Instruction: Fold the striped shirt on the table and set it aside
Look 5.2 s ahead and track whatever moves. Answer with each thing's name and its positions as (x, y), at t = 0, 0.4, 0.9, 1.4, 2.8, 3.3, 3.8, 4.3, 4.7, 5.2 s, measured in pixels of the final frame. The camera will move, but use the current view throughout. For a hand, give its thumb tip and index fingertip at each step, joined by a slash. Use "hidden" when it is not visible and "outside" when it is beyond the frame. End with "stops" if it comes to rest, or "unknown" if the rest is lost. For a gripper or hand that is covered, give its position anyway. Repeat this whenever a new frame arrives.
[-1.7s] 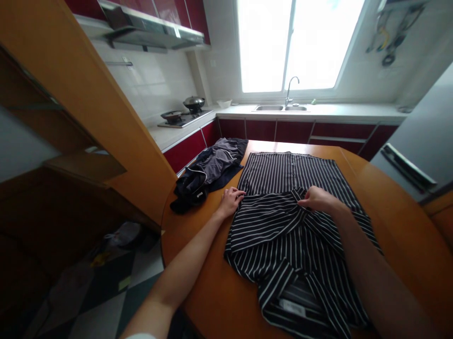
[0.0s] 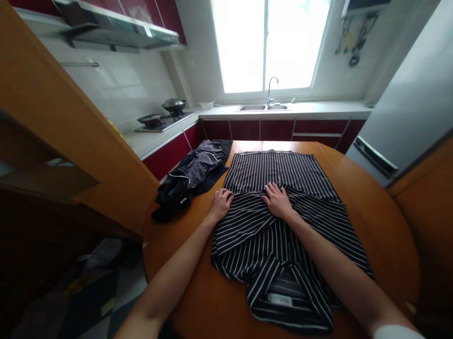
left hand: (233, 197)/(233, 194) (226, 193)/(224, 197) (245, 206)/(246, 195) (229, 194)/(232, 190) (256, 219)/(261, 206) (267, 218)/(273, 206) (279, 215)/(282, 204) (281, 208)/(284, 201) (277, 207)/(282, 197) (262, 194)/(260, 188)
right hand: (263, 195)/(265, 186) (265, 194)/(269, 185) (286, 181)/(283, 178) (281, 196)/(282, 196) (348, 285)/(338, 254) (314, 225)/(309, 208) (286, 236)/(284, 215) (287, 236)/(283, 216) (283, 207)/(278, 193) (279, 208)/(279, 194)

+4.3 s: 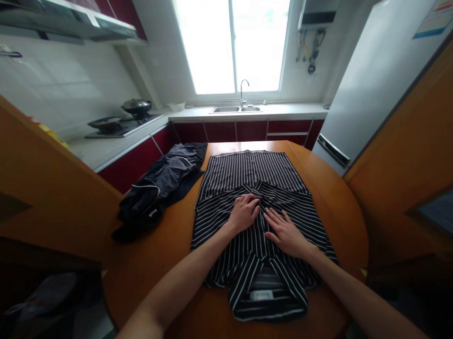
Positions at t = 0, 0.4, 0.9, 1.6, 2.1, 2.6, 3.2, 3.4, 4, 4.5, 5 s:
black shirt with white stripes: (258, 213) (256, 212) (258, 211) (258, 209) (257, 211) (258, 213) (259, 213) (259, 210) (257, 203) stops
left hand: (258, 207)/(261, 200) (255, 207)/(259, 196) (240, 196)/(238, 189) (231, 248)/(238, 229) (257, 302)/(266, 263) outside/(261, 280) (237, 303)/(253, 287) (238, 278)/(241, 281) (238, 239)/(240, 230) (259, 277)/(267, 246) (234, 288)/(244, 258)
right hand: (266, 233)/(261, 215) (261, 205)/(255, 193) (257, 207)/(256, 194) (257, 207)/(256, 194) (257, 208)/(257, 193) (276, 279)/(263, 248) (305, 299)/(286, 286) (298, 275)/(289, 272) (289, 239)/(282, 227) (274, 271)/(269, 240) (295, 279)/(287, 249)

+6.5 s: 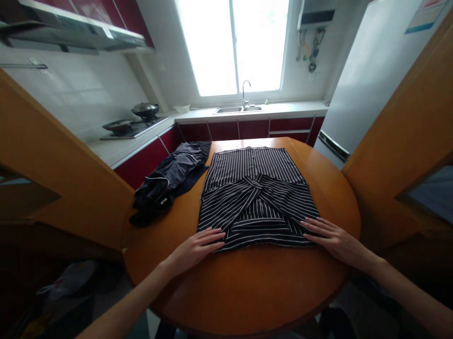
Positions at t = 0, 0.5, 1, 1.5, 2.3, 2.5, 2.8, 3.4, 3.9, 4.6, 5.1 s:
black shirt with white stripes: (256, 192) (256, 191) (257, 200) (256, 211) (254, 194) stops
left hand: (210, 247)/(227, 245) (210, 248)/(227, 245) (207, 260)/(221, 257) (201, 249)/(212, 249) (222, 188)/(220, 192) (221, 184)/(216, 190) (217, 185)/(216, 187) (252, 198)/(251, 187) (212, 187)/(214, 183) (221, 185)/(219, 191) (250, 196)/(252, 186)
right hand: (322, 238)/(303, 237) (320, 240)/(301, 238) (327, 260)/(309, 251) (330, 244)/(319, 244) (289, 185)/(289, 186) (289, 182)/(289, 184) (287, 180)/(287, 180) (260, 192)/(262, 183) (289, 181)/(288, 177) (292, 180)/(291, 183) (267, 189)/(265, 181)

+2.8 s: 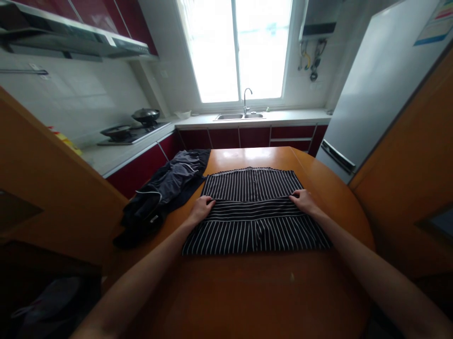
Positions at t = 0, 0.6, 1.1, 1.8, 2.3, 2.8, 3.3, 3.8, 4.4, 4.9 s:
black shirt with white stripes: (255, 209) (256, 208) (252, 208) (254, 208) (254, 209) (254, 208) (254, 210) (255, 210) (252, 210) (253, 220)
left hand: (215, 200)/(214, 201) (253, 216)/(251, 203) (209, 202)/(212, 197) (219, 200)/(217, 206) (250, 216)/(253, 203) (246, 218)/(246, 204) (234, 244)/(238, 224) (192, 255)/(192, 232) (187, 250)/(207, 241) (179, 260)/(201, 249)
right hand: (291, 196)/(291, 196) (262, 209)/(264, 198) (293, 197)/(292, 191) (296, 196)/(295, 198) (269, 208)/(267, 197) (269, 212)/(269, 200) (281, 222)/(278, 208) (312, 232)/(309, 217) (330, 245)/(312, 233) (337, 260)/(320, 251)

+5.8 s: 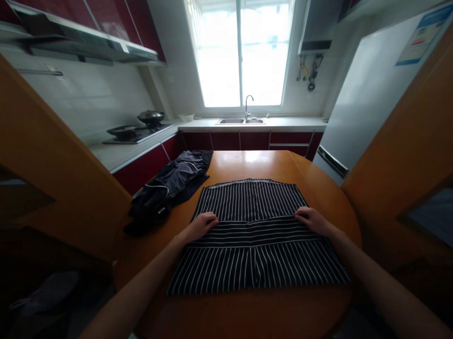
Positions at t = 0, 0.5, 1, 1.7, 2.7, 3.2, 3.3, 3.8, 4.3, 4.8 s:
black shirt with white stripes: (253, 233) (253, 229) (254, 227) (254, 229) (255, 231) (254, 217) stops
left hand: (220, 220)/(216, 225) (225, 218)/(226, 211) (242, 235)/(243, 218) (195, 284)/(210, 260) unknown
right hand: (295, 215)/(296, 219) (290, 210)/(287, 204) (279, 228)/(278, 213) (323, 277)/(309, 255) (338, 213)/(335, 213) (294, 189)/(295, 190) (295, 188)/(295, 189) (262, 192)/(262, 183) (283, 195)/(284, 188) (292, 192)/(291, 185)

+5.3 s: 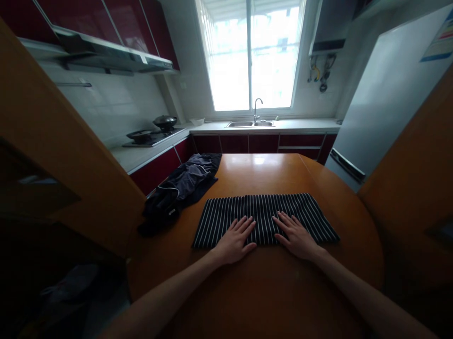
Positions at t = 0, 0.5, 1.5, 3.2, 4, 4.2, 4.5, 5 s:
black shirt with white stripes: (263, 219) (260, 220) (271, 241) (268, 236) (264, 234) (245, 237) (237, 234) (236, 235)
left hand: (256, 245)/(257, 222) (207, 245)/(217, 232) (209, 201)/(209, 201) (277, 233)/(275, 216) (267, 215)/(266, 205) (233, 196)/(240, 193) (220, 213)/(223, 205) (221, 219)/(220, 207)
right hand: (275, 236)/(272, 218) (324, 238)/(311, 225) (339, 200)/(338, 199) unknown

